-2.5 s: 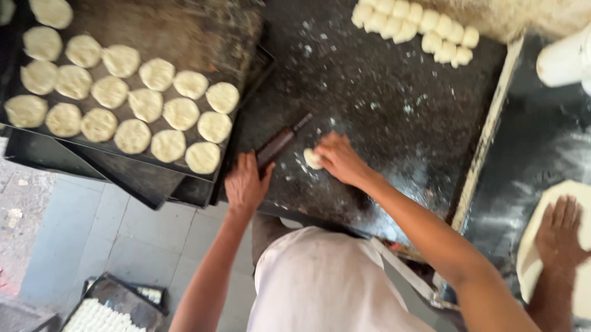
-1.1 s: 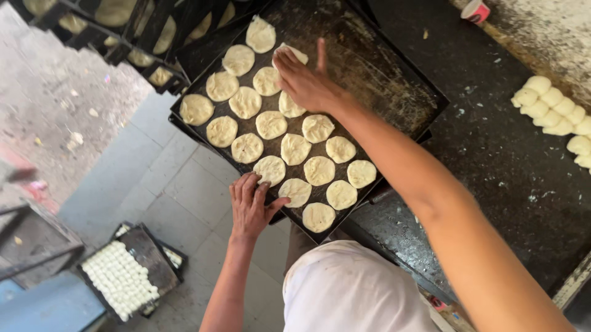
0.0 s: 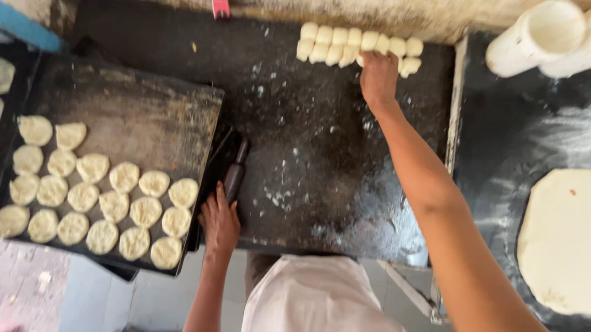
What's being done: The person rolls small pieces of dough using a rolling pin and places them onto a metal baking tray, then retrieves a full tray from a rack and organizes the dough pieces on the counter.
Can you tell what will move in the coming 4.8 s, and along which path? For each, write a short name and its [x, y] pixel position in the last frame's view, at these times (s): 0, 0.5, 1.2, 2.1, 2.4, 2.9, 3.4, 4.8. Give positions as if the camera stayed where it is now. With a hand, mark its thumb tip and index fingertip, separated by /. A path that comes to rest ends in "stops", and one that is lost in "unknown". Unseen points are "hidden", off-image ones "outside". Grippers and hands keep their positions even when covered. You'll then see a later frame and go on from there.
dark wooden rolling pin: [235, 179] [232, 179] [232, 182] [272, 189] [237, 184] [240, 198] [281, 176] [250, 167]
small dough piece: [368, 61] [295, 153] [273, 178] [279, 174] [275, 173] [129, 170] [78, 137] [101, 133]
small dough piece: [378, 60] [378, 60] [378, 60] [378, 60] [378, 60] [378, 60] [378, 60] [297, 152]
left hand: [234, 202]/[217, 183] [233, 205]/[218, 184] [230, 208]/[215, 186] [265, 201]/[249, 176] [241, 194]/[215, 188] [243, 210]/[224, 199] [254, 213]/[243, 195] [252, 184]/[230, 174]
right hand: [369, 66]/[359, 56] [300, 167]/[296, 150] [288, 179]/[273, 163] [292, 167]/[290, 160] [276, 174]/[283, 167] [135, 157]/[132, 159] [80, 149]/[38, 139] [302, 155]/[298, 140]

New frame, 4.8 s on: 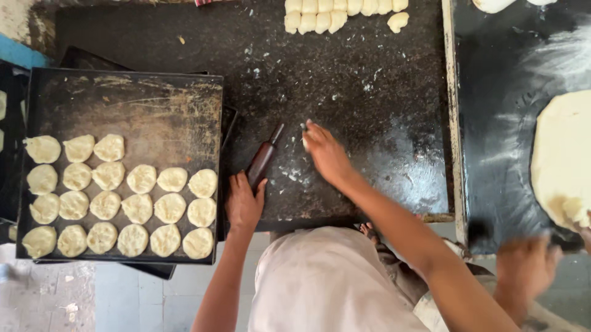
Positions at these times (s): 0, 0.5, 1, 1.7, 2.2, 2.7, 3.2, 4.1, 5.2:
dark wooden rolling pin: [261, 161] [262, 158] [261, 164] [277, 151] [260, 176] [270, 172] [267, 187] [267, 173] [285, 169]
small dough piece: [307, 141] [299, 151] [293, 158] [307, 163] [298, 181] [149, 143] stops
small dough piece: [398, 21] [398, 21] [398, 21] [398, 21] [398, 21] [398, 21] [398, 21] [321, 140] [303, 172]
left hand: [266, 179]/[243, 171] [264, 180]/[244, 171] [265, 183]/[241, 173] [278, 163]/[253, 156] [264, 188]/[243, 187] [270, 196]/[254, 187] [272, 203]/[252, 194] [273, 191]/[249, 185] [281, 188]/[265, 172]
right hand: [312, 144]/[307, 129] [300, 157]/[305, 136] [291, 195]/[294, 156] [310, 126]/[312, 116] [288, 176]/[285, 171] [141, 139]/[137, 133] [252, 127]/[256, 126] [330, 166]/[325, 149] [307, 159]/[308, 147]

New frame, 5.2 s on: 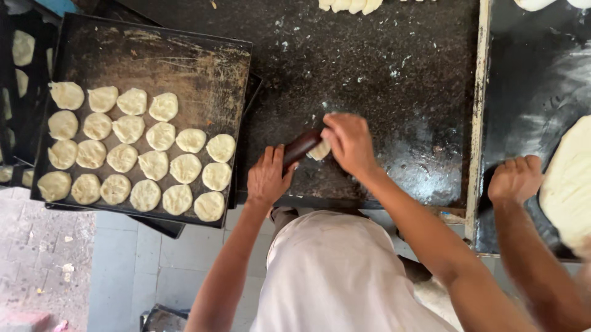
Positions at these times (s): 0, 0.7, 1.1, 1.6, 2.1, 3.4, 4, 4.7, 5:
dark wooden rolling pin: [301, 146] [281, 137] [272, 161] [284, 151] [293, 153] [296, 144] [305, 136] [319, 154] [300, 143]
small dough piece: [319, 149] [320, 146] [279, 146] [199, 106] [214, 106] stops
small dough piece: outside outside outside outside outside [347, 93] [338, 139] [339, 138] [333, 150]
left hand: [295, 165]/[280, 148] [284, 150]/[260, 147] [285, 160]/[270, 155] [289, 163]/[269, 151] [294, 172]/[274, 160] [299, 166]/[277, 158] [307, 152]/[285, 139] [318, 169]/[300, 154] [301, 158]/[279, 146]
right hand: [326, 137]/[328, 125] [321, 145]/[324, 136] [274, 138]/[272, 135] [206, 120]/[196, 89] [252, 74]/[244, 61] [347, 110]/[341, 101] [323, 161]/[331, 132] [355, 133]/[359, 119] [323, 146]/[322, 143]

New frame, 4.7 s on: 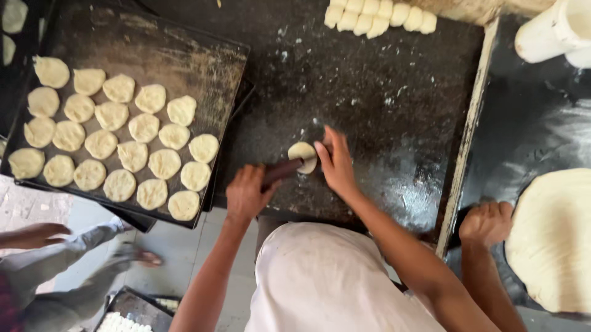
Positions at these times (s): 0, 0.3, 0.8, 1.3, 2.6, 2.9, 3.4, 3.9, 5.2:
dark wooden rolling pin: [282, 170] [265, 156] [252, 170] [264, 158] [260, 154] [262, 152] [281, 139] [306, 169] hidden
small dough piece: [302, 157] [296, 168] [212, 115] stops
small dough piece: [428, 22] [428, 22] [428, 22] [428, 22] [306, 154] [302, 136] [304, 149] [312, 155] hidden
left hand: [279, 185]/[263, 168] [264, 172]/[242, 158] [252, 175]/[236, 159] [261, 172]/[242, 159] [260, 169]/[240, 155] [261, 170]/[240, 157] [280, 158]/[259, 142] [299, 179]/[286, 152] [267, 185]/[264, 168]
right hand: [318, 154]/[324, 140] [284, 163]/[285, 160] [201, 112]/[212, 120] [332, 70]/[335, 67] [310, 163]/[317, 137] [312, 143]/[299, 127] [306, 157]/[310, 136] [323, 141]/[322, 133] unknown

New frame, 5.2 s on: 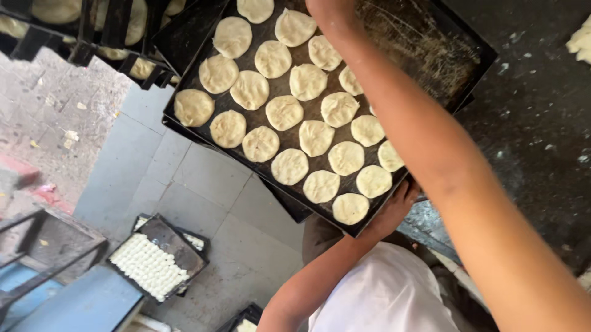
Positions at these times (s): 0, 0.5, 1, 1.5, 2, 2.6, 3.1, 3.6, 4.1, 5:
dark wooden rolling pin: hidden hidden [425, 192] [428, 171] [443, 169] [435, 164] [437, 166] [442, 179] [480, 185] [442, 176]
small dough piece: outside outside outside outside outside [523, 159] [490, 161] [485, 203] [485, 203] [406, 116]
left hand: [404, 197]/[411, 180] [401, 200]/[409, 184] [403, 198]/[412, 180] [412, 188]/[402, 165] [433, 185]/[422, 163] [427, 186]/[409, 162] [429, 187]/[410, 163] [440, 193]/[424, 168] [475, 196]/[461, 166] [432, 191]/[418, 169]

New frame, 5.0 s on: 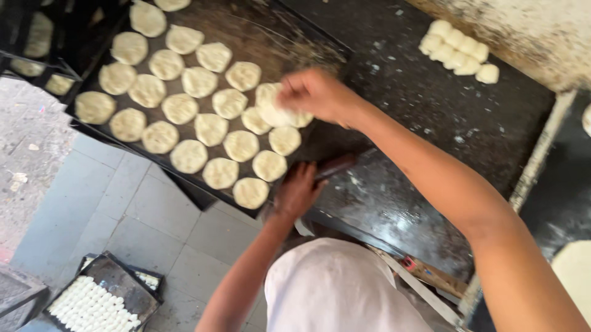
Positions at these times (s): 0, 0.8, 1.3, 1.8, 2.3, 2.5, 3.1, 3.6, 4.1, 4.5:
dark wooden rolling pin: [333, 166] [324, 186] [337, 163] [334, 149] [335, 155] [335, 155] [350, 154] [382, 171] [331, 166] [328, 179]
small dough piece: [277, 112] [208, 10] stops
small dough piece: [488, 74] [488, 74] [505, 67] [393, 162] [386, 166] [384, 153] [385, 174] [385, 173] [358, 179] [241, 30]
left hand: [326, 181]/[313, 162] [320, 195]/[315, 176] [329, 178]/[315, 159] [332, 169]/[311, 152] [328, 174]/[312, 153] [326, 177]/[311, 155] [350, 167]/[331, 146] [368, 183]/[363, 150] [327, 181]/[309, 165] [329, 187]/[317, 171]
right hand: [284, 103]/[284, 103] [276, 30]/[274, 18] [486, 85]/[500, 67] [406, 171]/[411, 147] [385, 180]/[396, 160] [386, 168]/[390, 152] [366, 192]/[384, 162] [412, 159]/[410, 152] [353, 170]/[352, 165] [255, 44]/[243, 36]

